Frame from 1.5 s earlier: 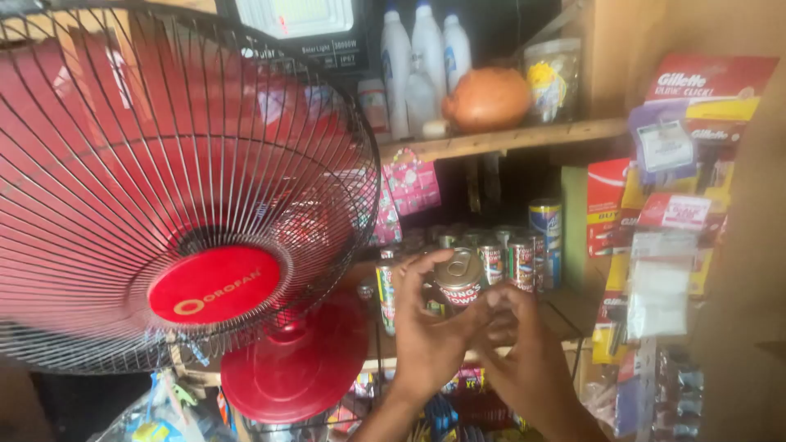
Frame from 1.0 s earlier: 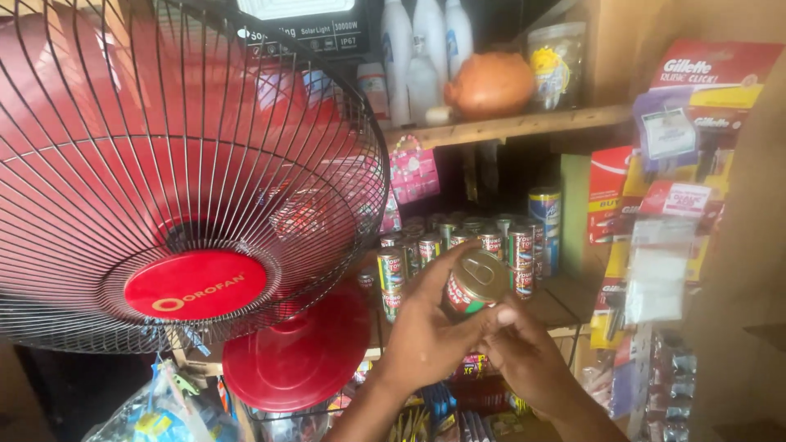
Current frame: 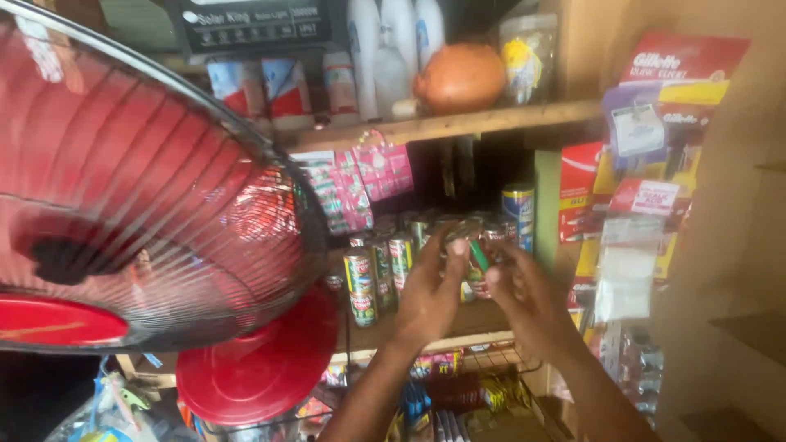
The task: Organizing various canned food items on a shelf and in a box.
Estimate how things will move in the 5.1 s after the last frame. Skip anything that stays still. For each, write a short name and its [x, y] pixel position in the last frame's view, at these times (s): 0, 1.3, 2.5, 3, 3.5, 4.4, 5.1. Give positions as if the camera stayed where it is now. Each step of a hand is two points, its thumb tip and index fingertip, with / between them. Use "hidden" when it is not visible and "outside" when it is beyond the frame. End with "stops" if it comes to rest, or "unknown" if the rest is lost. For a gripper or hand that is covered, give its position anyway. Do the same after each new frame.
red-label Young's Town sardine can: [476, 260] [499, 279] stops
left hand: [466, 244]/[450, 220] [496, 286]/[497, 285] [490, 351]/[490, 338] outside outside outside outside
right hand: [491, 274]/[492, 245] [503, 287]/[517, 262] [490, 377]/[496, 349] outside outside outside outside

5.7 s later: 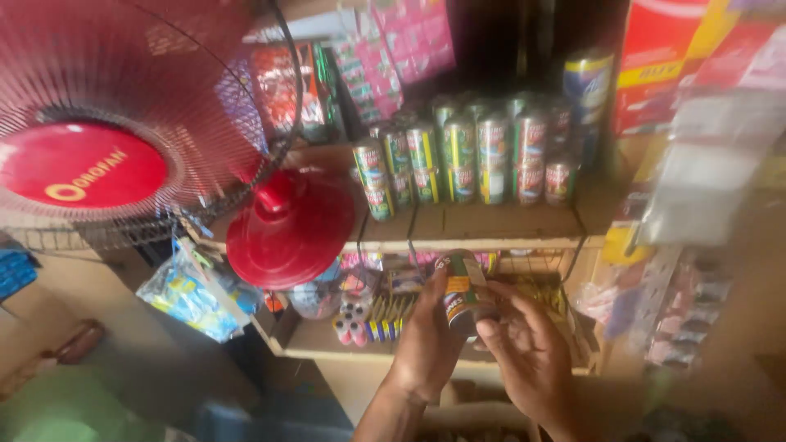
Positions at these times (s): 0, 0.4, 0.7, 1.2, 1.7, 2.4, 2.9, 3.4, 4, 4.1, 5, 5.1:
red-label Young's Town sardine can: [464, 292] [476, 254] [544, 227] [604, 276] [643, 290] [677, 256] [592, 241] [499, 220] [463, 248] [482, 233] [547, 164] [548, 163]
left hand: [437, 274]/[469, 267] [497, 259]/[457, 200] [575, 234]/[513, 164] [715, 304]/[617, 208] outside/[778, 216] [735, 328]/[669, 179] [539, 232]/[569, 180] [464, 175]/[514, 163] [458, 271]/[457, 207] [493, 253]/[476, 193] [564, 239]/[538, 197] [565, 237]/[537, 192]
right hand: [485, 327]/[493, 282] [509, 315]/[523, 239] [587, 284]/[529, 234] [689, 281]/[560, 275] [659, 304]/[574, 253] [594, 310]/[634, 338] [624, 305]/[713, 271] [500, 268]/[530, 267] [465, 285]/[477, 242] [486, 267]/[503, 215] [537, 180]/[561, 150] [537, 181]/[564, 155]

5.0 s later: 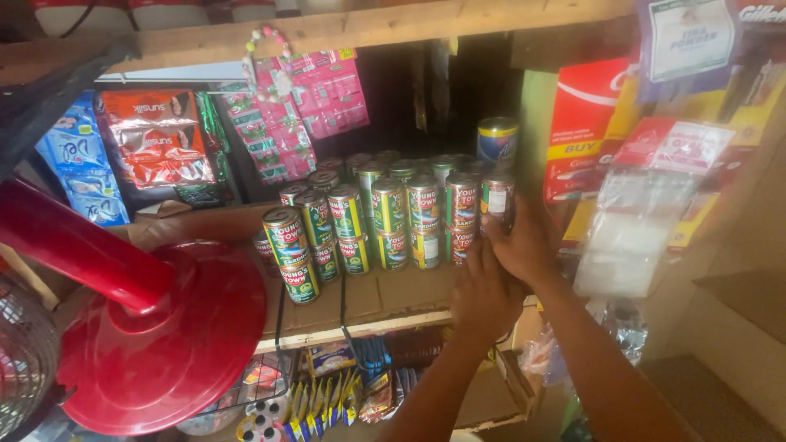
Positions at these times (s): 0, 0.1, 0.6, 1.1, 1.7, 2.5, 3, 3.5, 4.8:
red-label Young's Town sardine can: [496, 203] [497, 201] [493, 204] [523, 207] [516, 187] [514, 191] [494, 189] stops
left hand: [519, 276]/[487, 235] [521, 274]/[486, 231] [507, 272]/[485, 236] [512, 262]/[501, 226] [542, 238]/[513, 208] [538, 242]/[511, 218] [537, 302]/[514, 259] unknown
right hand: [485, 219]/[505, 187] [485, 219]/[508, 192] [490, 223]/[506, 209] [512, 227]/[528, 210] [528, 215]/[542, 185] [526, 225]/[530, 204] [510, 276]/[516, 242] outside [434, 411]/[440, 386]

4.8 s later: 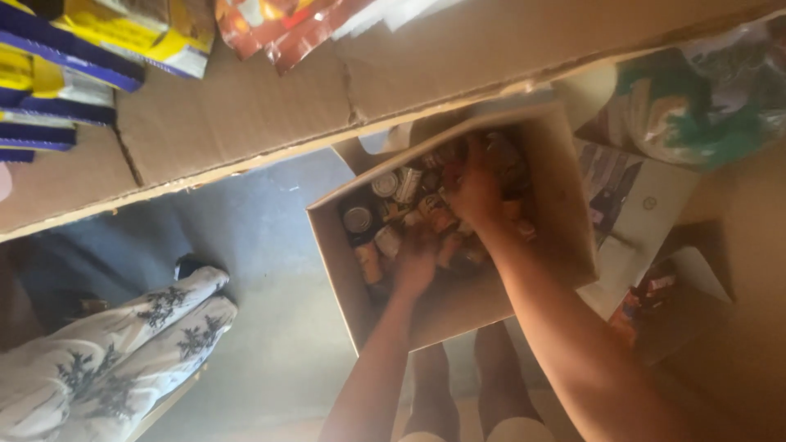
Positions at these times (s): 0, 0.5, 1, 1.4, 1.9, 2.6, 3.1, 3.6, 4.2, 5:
red-label Young's Town sardine can: hidden [437, 207] [428, 372] hidden hidden hidden hidden hidden hidden hidden
left hand: [430, 232]/[424, 219] [423, 209]/[435, 210] [441, 406]/[418, 353] unknown
right hand: [450, 167]/[470, 126] [435, 213]/[447, 202] [484, 370]/[445, 353] unknown

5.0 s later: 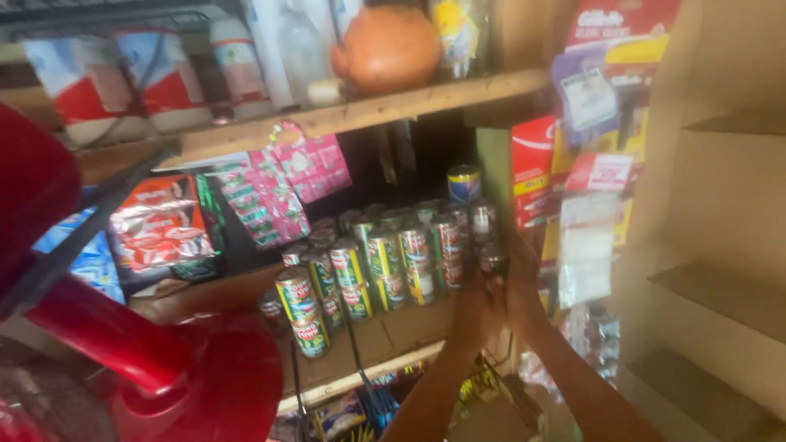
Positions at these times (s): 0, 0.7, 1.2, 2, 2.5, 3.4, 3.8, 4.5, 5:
red-label Young's Town sardine can: [493, 264] [494, 257] [493, 255] hidden hidden hidden hidden [519, 285] [519, 285]
red-label Young's Town sardine can: hidden hidden hidden hidden hidden outside outside [556, 376] [779, 373]
left hand: [498, 277]/[484, 250] [495, 280]/[489, 261] [493, 282]/[483, 261] outside outside outside outside outside/[640, 374] [697, 341]/[682, 272]
right hand: [497, 273]/[510, 237] [494, 277]/[518, 234] [487, 271]/[503, 249] outside outside outside outside [525, 358]/[507, 364] outside

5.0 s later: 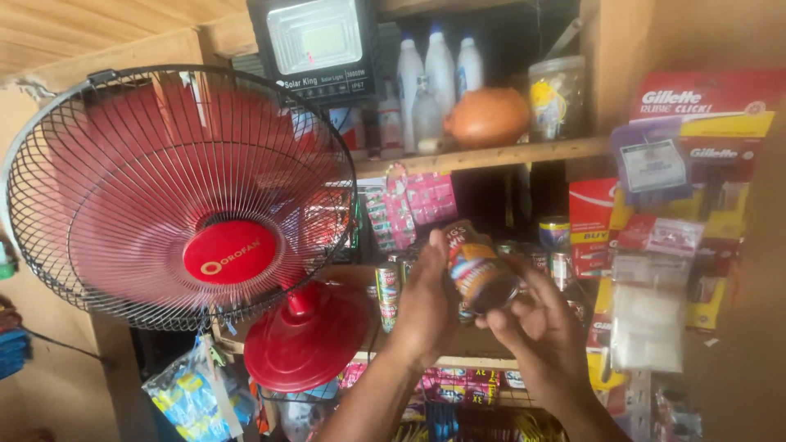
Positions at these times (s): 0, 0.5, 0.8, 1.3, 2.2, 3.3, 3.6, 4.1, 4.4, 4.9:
red-label Young's Town sardine can: [476, 268] [491, 286] [474, 289] [444, 291] [435, 295] [529, 277] [526, 281] [519, 281] [521, 280] [529, 284]
left hand: [435, 240]/[470, 235] [450, 272]/[499, 276] [483, 298]/[465, 250] [449, 317]/[429, 260] [414, 297]/[423, 257] [527, 286]/[521, 268] [520, 300]/[514, 276] [508, 299]/[511, 279] stops
right hand: [506, 308]/[503, 255] [526, 278]/[510, 258] [487, 335]/[493, 284] [456, 313]/[458, 269] [448, 330]/[452, 309] [520, 292]/[533, 279] [520, 296]/[536, 278] [517, 299]/[534, 274] [523, 299]/[543, 281] [534, 318]/[539, 307]

